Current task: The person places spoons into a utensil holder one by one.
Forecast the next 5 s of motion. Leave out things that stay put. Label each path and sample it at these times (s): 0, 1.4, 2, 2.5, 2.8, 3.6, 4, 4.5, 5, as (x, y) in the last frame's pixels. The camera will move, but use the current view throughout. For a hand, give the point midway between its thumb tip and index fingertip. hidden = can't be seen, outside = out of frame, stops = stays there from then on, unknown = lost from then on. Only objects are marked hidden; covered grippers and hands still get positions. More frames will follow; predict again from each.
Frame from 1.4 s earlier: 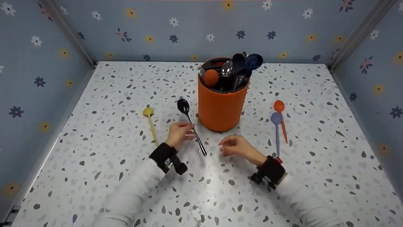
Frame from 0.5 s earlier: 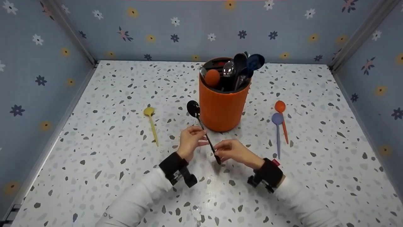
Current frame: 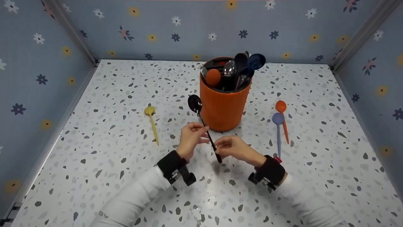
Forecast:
glossy black spoon: (205, 127) (221, 63) (227, 41) (219, 41) (215, 48) (205, 70) stops
left hand: (202, 124) (219, 64) (225, 42) (218, 42) (214, 46) (194, 53) (180, 65) (169, 83) (161, 97)
right hand: (211, 145) (222, 94) (225, 73) (219, 71) (218, 75) (217, 82) (216, 96) (217, 111) (220, 118)

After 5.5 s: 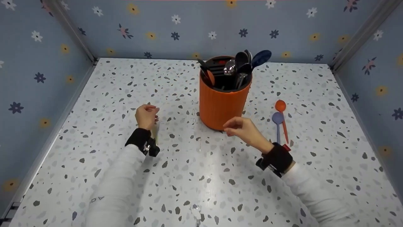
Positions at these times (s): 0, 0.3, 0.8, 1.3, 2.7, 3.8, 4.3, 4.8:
yellow spoon: (155, 131) (155, 131) (153, 124) (154, 125) (183, 130) (203, 133) (206, 131) (209, 125)
left hand: (153, 105) (148, 109) (147, 116) (148, 119) (179, 124) (199, 127) (202, 125) (204, 118)
right hand: (220, 125) (220, 130) (220, 137) (217, 143) (212, 147) (206, 146) (208, 145) (210, 140)

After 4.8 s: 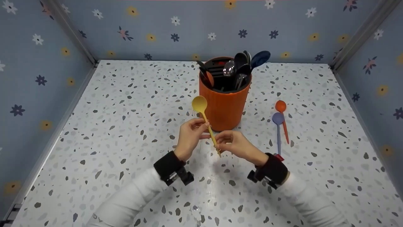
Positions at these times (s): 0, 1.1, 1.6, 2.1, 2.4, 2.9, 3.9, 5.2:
yellow spoon: (208, 126) (223, 81) (228, 60) (233, 56) (232, 56) (249, 75) stops
left hand: (204, 119) (218, 78) (225, 56) (229, 53) (228, 53) (226, 67) (208, 109) (213, 134)
right hand: (210, 141) (221, 101) (225, 80) (228, 73) (228, 74) (235, 81) (248, 104) (275, 120)

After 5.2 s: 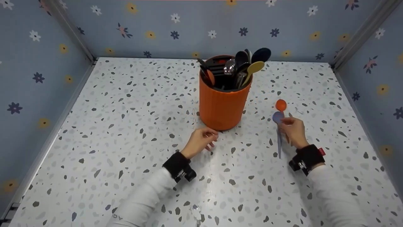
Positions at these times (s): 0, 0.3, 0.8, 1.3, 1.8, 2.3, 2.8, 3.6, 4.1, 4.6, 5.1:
lavender spoon: (279, 133) (279, 133) (277, 133) (271, 136) (258, 141) (247, 149) (245, 147) (242, 136) (246, 122) (248, 106) (255, 81)
left hand: (213, 133) (214, 134) (217, 140) (221, 143) (225, 146) (231, 152) (234, 156) (233, 149) (236, 136) (237, 121) (240, 98)
right hand: (275, 119) (275, 122) (272, 125) (265, 130) (253, 133) (242, 140) (239, 138) (240, 128) (244, 113) (247, 97) (252, 74)

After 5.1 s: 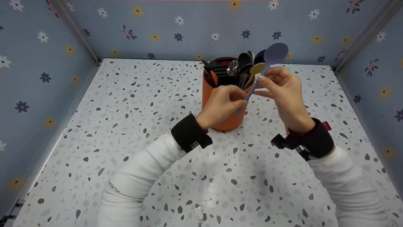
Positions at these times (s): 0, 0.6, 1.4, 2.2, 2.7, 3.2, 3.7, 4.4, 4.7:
lavender spoon: (259, 80) (263, 58) (257, 63) (240, 73) stops
orange spoon: (287, 131) (287, 131) (287, 131) (287, 131) (287, 131) (287, 131) (287, 131) (287, 131) (285, 120)
left hand: (243, 98) (244, 76) (240, 75) (235, 91) (229, 104) (223, 111) (221, 118) (221, 129) (222, 133)
right hand: (255, 74) (259, 53) (254, 58) (255, 82) (262, 92) (268, 100) (278, 106) (283, 113) (282, 117)

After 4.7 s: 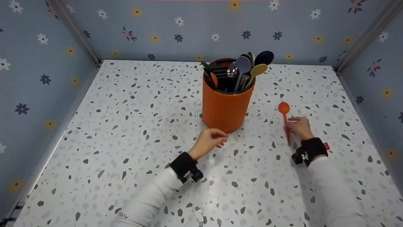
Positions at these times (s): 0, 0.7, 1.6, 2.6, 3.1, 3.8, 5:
orange spoon: (286, 123) (278, 126) (257, 128) (242, 135) (240, 132) (239, 123) (240, 86)
left hand: (222, 135) (225, 139) (227, 143) (233, 149) (232, 147) (232, 138) (234, 101)
right hand: (283, 118) (273, 125) (252, 127) (237, 134) (236, 132) (237, 122) (240, 84)

